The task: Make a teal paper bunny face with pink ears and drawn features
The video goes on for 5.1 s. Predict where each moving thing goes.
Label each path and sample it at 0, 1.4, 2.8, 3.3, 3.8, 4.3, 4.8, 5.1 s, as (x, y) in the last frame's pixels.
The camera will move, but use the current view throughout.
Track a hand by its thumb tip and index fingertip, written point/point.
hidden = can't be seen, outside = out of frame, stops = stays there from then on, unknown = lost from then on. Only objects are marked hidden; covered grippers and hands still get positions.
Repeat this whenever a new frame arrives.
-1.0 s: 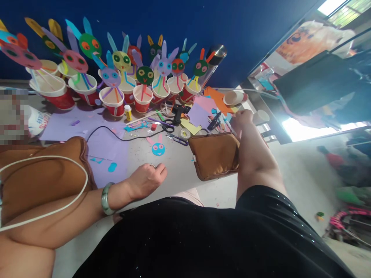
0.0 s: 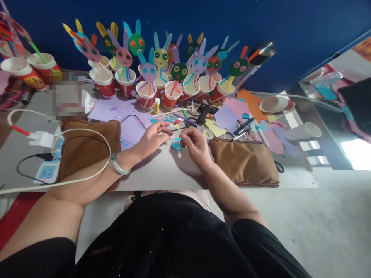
small purple scissors: (200, 139) (200, 139) (200, 139) (196, 136) (200, 139) (192, 140) (178, 136) (178, 135)
small yellow paper scrap: (177, 134) (177, 142) (171, 129) (172, 134) stops
left hand: (170, 137)/(172, 126) (179, 148)/(177, 142) (169, 130)/(169, 129) (171, 135)/(169, 135) (172, 136)/(171, 134) (169, 133)/(168, 130) stops
right hand: (181, 134)/(182, 138) (180, 142)/(182, 139) (215, 145)/(214, 145) (201, 143)/(201, 141) (202, 144)/(203, 141) (189, 142)/(196, 143) (180, 137)/(182, 146) (181, 136)/(182, 145)

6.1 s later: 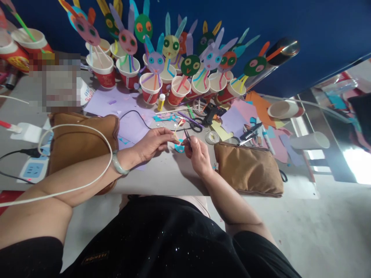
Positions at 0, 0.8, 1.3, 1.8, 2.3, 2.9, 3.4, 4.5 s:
small purple scissors: (188, 138) (180, 141) (180, 143) (180, 142) (179, 142) (189, 141) (189, 140) (183, 139)
small yellow paper scrap: (177, 140) (176, 132) (177, 133) (177, 134) (176, 134) (179, 140) (180, 140) (175, 137)
left hand: (178, 137)/(173, 136) (176, 139)/(172, 137) (180, 141)/(174, 142) (181, 142)/(175, 143) (182, 142)/(175, 143) (182, 141)/(174, 142) (180, 142)/(178, 140) (177, 135)/(169, 136)
right hand: (190, 137)/(184, 148) (184, 137)/(179, 151) (183, 137)/(178, 150) (183, 138)/(178, 151) (182, 138)/(178, 151) (181, 141)/(183, 146) (181, 140)/(184, 147) (186, 138)/(183, 150)

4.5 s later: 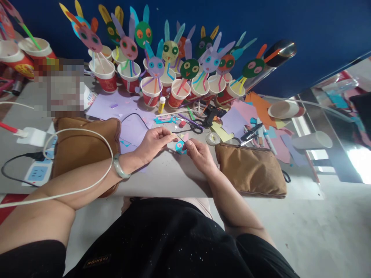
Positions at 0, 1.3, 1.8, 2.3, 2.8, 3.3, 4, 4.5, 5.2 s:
small purple scissors: (183, 141) (182, 143) (182, 141) (190, 142) (192, 141) (189, 143) (191, 143) (191, 146) (192, 142)
small yellow paper scrap: (176, 139) (179, 140) (178, 143) (182, 141) (181, 142) (180, 144) (177, 146) (178, 145) (180, 147)
left hand: (178, 137)/(169, 138) (179, 142)/(171, 143) (180, 142)/(171, 143) (182, 142)/(177, 146) (179, 141)/(178, 146) (182, 146)/(175, 149) (177, 145)/(177, 148) (177, 145)/(177, 148) (182, 150)/(178, 147)
right hand: (187, 139)/(184, 152) (183, 141)/(182, 154) (187, 139)/(184, 151) (178, 146)/(182, 146) (182, 142)/(185, 147) (179, 145)/(184, 150) (186, 145)/(190, 149) (186, 148)/(190, 152) (183, 146)/(186, 150)

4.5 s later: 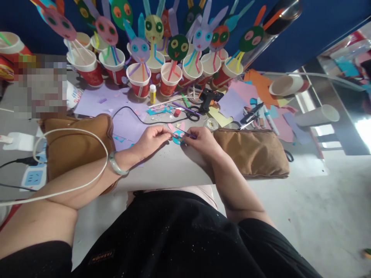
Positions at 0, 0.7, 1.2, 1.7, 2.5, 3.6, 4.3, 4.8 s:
small purple scissors: (187, 134) (187, 130) (187, 131) (185, 132) (184, 133) (182, 131) (181, 133) (178, 133)
left hand: (172, 135)/(173, 138) (178, 140)/(174, 137) (175, 139)/(172, 140) (175, 136)/(171, 138) (176, 137)/(171, 138) (175, 135)/(170, 137) (171, 130)/(169, 131) (171, 129)/(168, 130)
right hand: (183, 137)/(188, 141) (178, 135)/(182, 139) (178, 136)/(182, 140) (177, 137)/(182, 141) (174, 136)/(181, 142) (172, 136)/(178, 141) (184, 128)/(183, 142) (179, 131)/(182, 144)

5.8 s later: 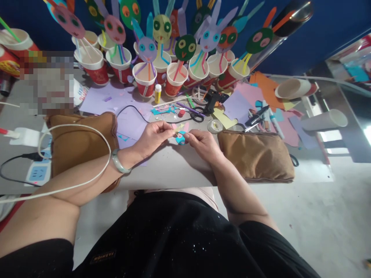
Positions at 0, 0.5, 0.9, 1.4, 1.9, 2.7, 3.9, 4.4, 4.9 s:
small yellow paper scrap: (178, 130) (179, 129) (178, 129) (178, 130) (178, 131) (178, 133) (177, 139) stops
left hand: (178, 132)/(172, 134) (177, 131)/(171, 134) (177, 131)/(172, 134) (177, 131)/(172, 133) (176, 133)/(172, 135) (176, 137)/(173, 138) (175, 140)/(174, 142) stops

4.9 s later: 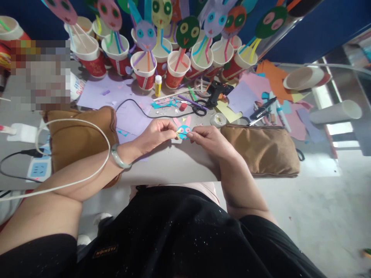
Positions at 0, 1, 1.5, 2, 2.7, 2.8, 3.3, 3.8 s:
small purple scissors: (186, 134) (187, 137) (186, 138) (186, 138) (193, 129) (191, 130) stops
right hand: (186, 132)/(192, 143) (185, 134)/(192, 145) (184, 136)/(192, 146) (184, 137)/(192, 146) (183, 135)/(186, 136) (182, 136)/(184, 137) (183, 136)/(187, 139) (183, 137)/(187, 140)

